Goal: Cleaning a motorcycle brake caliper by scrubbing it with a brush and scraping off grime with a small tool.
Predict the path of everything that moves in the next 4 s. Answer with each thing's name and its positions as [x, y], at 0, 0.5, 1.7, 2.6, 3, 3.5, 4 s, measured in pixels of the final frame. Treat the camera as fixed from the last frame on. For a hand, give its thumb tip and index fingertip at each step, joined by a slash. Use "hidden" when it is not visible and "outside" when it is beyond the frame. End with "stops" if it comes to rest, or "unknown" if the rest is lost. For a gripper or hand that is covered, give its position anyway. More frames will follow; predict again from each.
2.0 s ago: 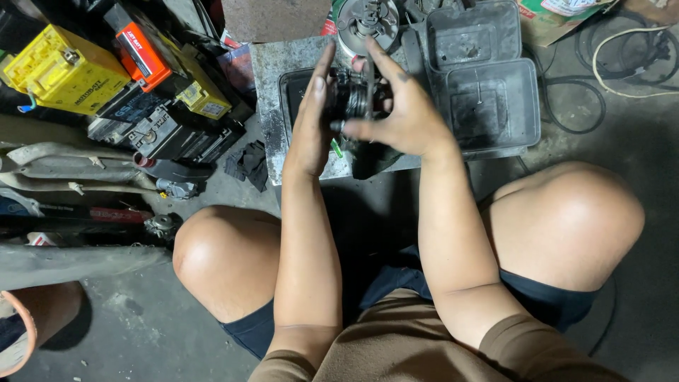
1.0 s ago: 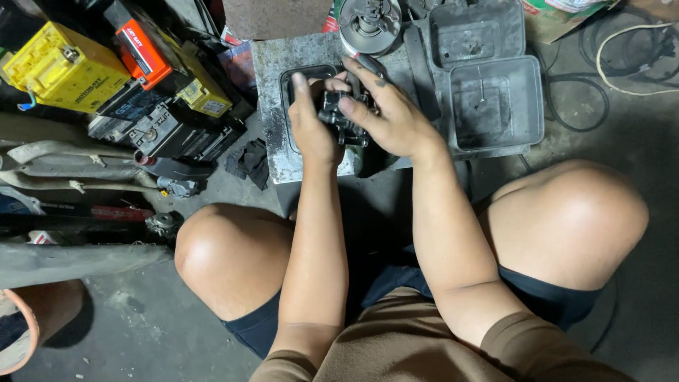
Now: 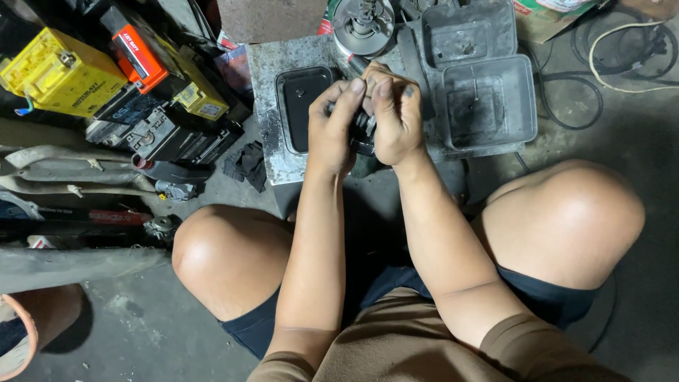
black brake caliper: [359, 123] [362, 125] [346, 127] [352, 133] [355, 135] [358, 134] [338, 123]
silver caliper mounting bracket: [370, 117] [371, 108] [355, 114] [363, 124] [367, 125] [369, 123] [408, 107]
left hand: [356, 88]/[367, 101] [347, 84]/[365, 92] [328, 90]/[345, 90] [344, 96]/[356, 100] [350, 97]/[359, 101] [350, 94]/[358, 100] [310, 87]/[335, 86]
right hand: [378, 78]/[375, 114] [397, 77]/[369, 109] [360, 81]/[355, 111] [362, 77]/[361, 110] [368, 71]/[369, 112] [368, 70]/[371, 111] [426, 53]/[407, 100]

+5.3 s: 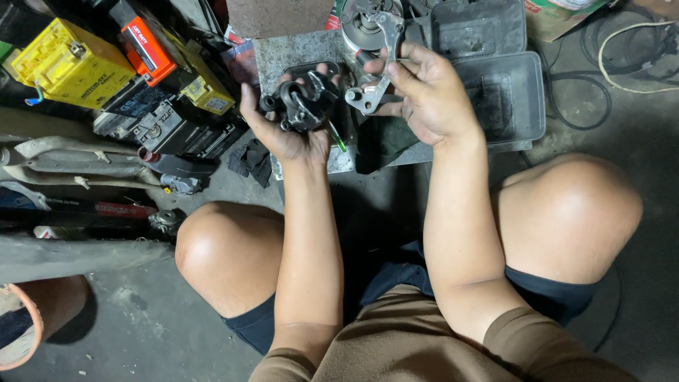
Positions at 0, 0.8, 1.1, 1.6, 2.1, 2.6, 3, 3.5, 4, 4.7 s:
black brake caliper: [302, 102] [267, 109] [265, 110] [271, 109] [275, 109] [283, 113] [291, 110] [305, 92] [309, 88] [294, 88]
small brush with green handle: [333, 132] hidden hidden hidden [332, 120] [341, 109] [351, 103] hidden hidden hidden
left hand: [242, 90]/[288, 85] [202, 116]/[247, 90] [205, 115]/[246, 89] [211, 113]/[250, 86] [215, 113]/[254, 88] [210, 117]/[263, 93] [213, 119]/[274, 85] [255, 83]/[294, 71] [245, 91]/[309, 54] [242, 100]/[304, 61]
right hand: [390, 68]/[380, 53] [322, 117]/[310, 99] [322, 119]/[310, 106] [315, 117]/[319, 118] [363, 138]/[359, 126] [360, 132]/[359, 117] [381, 121]/[366, 111] [368, 115]/[365, 113] [357, 119]/[352, 112] [344, 119]/[345, 104]

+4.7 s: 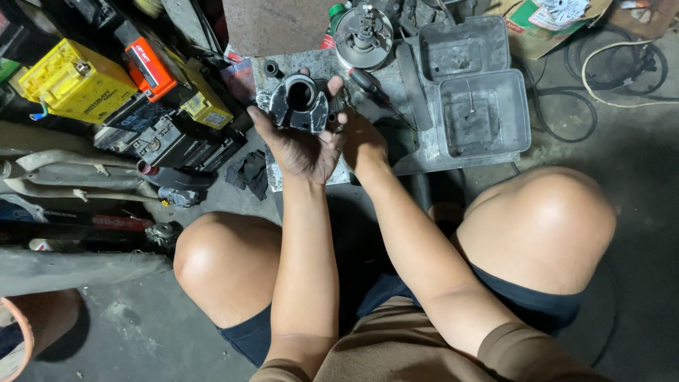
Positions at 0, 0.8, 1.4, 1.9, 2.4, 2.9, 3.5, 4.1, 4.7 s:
black brake caliper: [296, 101] [269, 109] [276, 107] [282, 107] [286, 110] [288, 111] [298, 110] [304, 111] [309, 109]
small brush with green handle: hidden [349, 95] [335, 120] [337, 121] [323, 124] [318, 120] [313, 112] [318, 110] [330, 102]
left hand: [246, 112]/[305, 75] [214, 132]/[245, 75] [225, 119]/[301, 77] [236, 115]/[305, 75] [239, 112]/[287, 81] [242, 110]/[271, 105] [246, 111]/[288, 92] [247, 111]/[294, 92] [267, 106]/[304, 89]
right hand: [343, 130]/[344, 117] [367, 102]/[363, 99] [358, 124]/[358, 113] [362, 116]/[359, 116] [347, 121]/[346, 139] [345, 123]/[343, 138] [341, 118]/[338, 134] [346, 111]/[343, 123] [358, 109]/[364, 102]

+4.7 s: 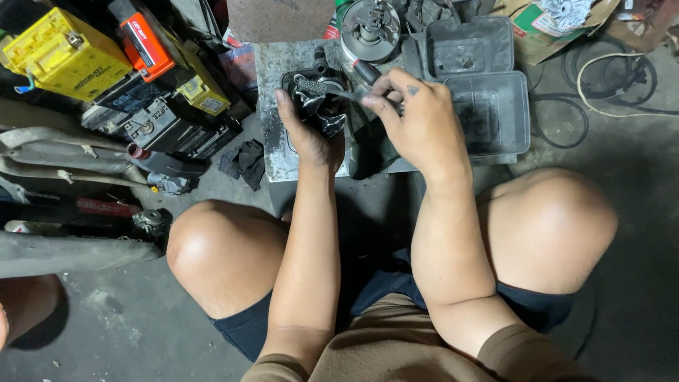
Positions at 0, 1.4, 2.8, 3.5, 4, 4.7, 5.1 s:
black brake caliper: [317, 100] [320, 97] [313, 97] [319, 101] [291, 100] stops
small brush with green handle: [342, 93] [353, 96] [349, 94] [352, 97] [349, 118] [342, 125] [345, 124]
left hand: [275, 93]/[313, 78] [295, 92]/[318, 82] [267, 93]/[307, 69] [277, 91]/[316, 72] [247, 104]/[300, 70] [246, 110]/[293, 72] [248, 110]/[296, 76]
right hand: [370, 102]/[377, 95] [385, 100]/[388, 91] [374, 105]/[374, 99] [380, 106]/[381, 98] [375, 122]/[378, 115] [369, 128]/[371, 121] [373, 127]/[377, 120]

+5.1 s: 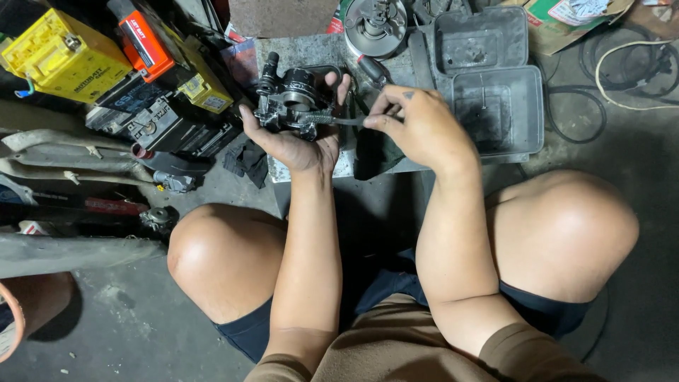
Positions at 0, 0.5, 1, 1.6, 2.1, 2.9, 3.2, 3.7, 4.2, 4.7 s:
small brush with green handle: [344, 121] [315, 121] [309, 120] [326, 117] [340, 111] [328, 120] [342, 119] [327, 120] [331, 121] [340, 115]
left hand: [242, 109]/[291, 72] [243, 109]/[278, 65] [252, 111]/[300, 63] [240, 112]/[257, 85] [237, 106]/[258, 77] [246, 112]/[278, 71] [237, 113]/[286, 69] [242, 111]/[276, 68] [241, 113]/[291, 67] [237, 112]/[281, 69]
right hand: [373, 124]/[376, 117] [342, 126]/[344, 138] [332, 124]/[337, 121] [350, 121]/[354, 118] [368, 110]/[369, 106] [354, 121]/[353, 114] [370, 118]/[369, 118] [353, 120]/[352, 118] [356, 124]/[359, 117] [367, 118]/[367, 108]

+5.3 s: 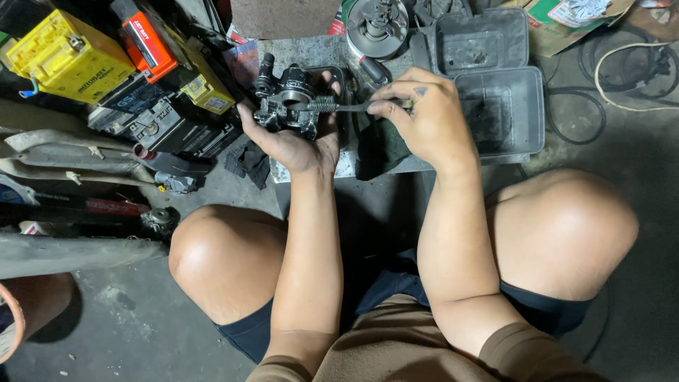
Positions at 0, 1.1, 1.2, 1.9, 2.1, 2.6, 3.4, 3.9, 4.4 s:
black brake caliper: [287, 101] [309, 98] [308, 100] [304, 101] [295, 104] [289, 107] stops
small brush with green handle: [350, 107] [343, 98] [347, 97] [358, 93] [354, 99] [353, 112] [362, 113] [336, 115] [341, 122]
left hand: [240, 106]/[269, 73] [279, 94]/[298, 69] [276, 96]/[303, 74] [269, 99]/[301, 73] [247, 105]/[297, 65] [236, 107]/[296, 66] [241, 106]/[299, 68] [239, 108]/[290, 70] [243, 108]/[291, 72]
right hand: [370, 106]/[372, 101] [366, 101]/[368, 103] [373, 104]/[375, 95] [382, 101]/[384, 91] [378, 107]/[378, 100] [378, 116]/[378, 109] [387, 124]/[387, 116] [358, 130]/[354, 132] [365, 135]/[361, 135]

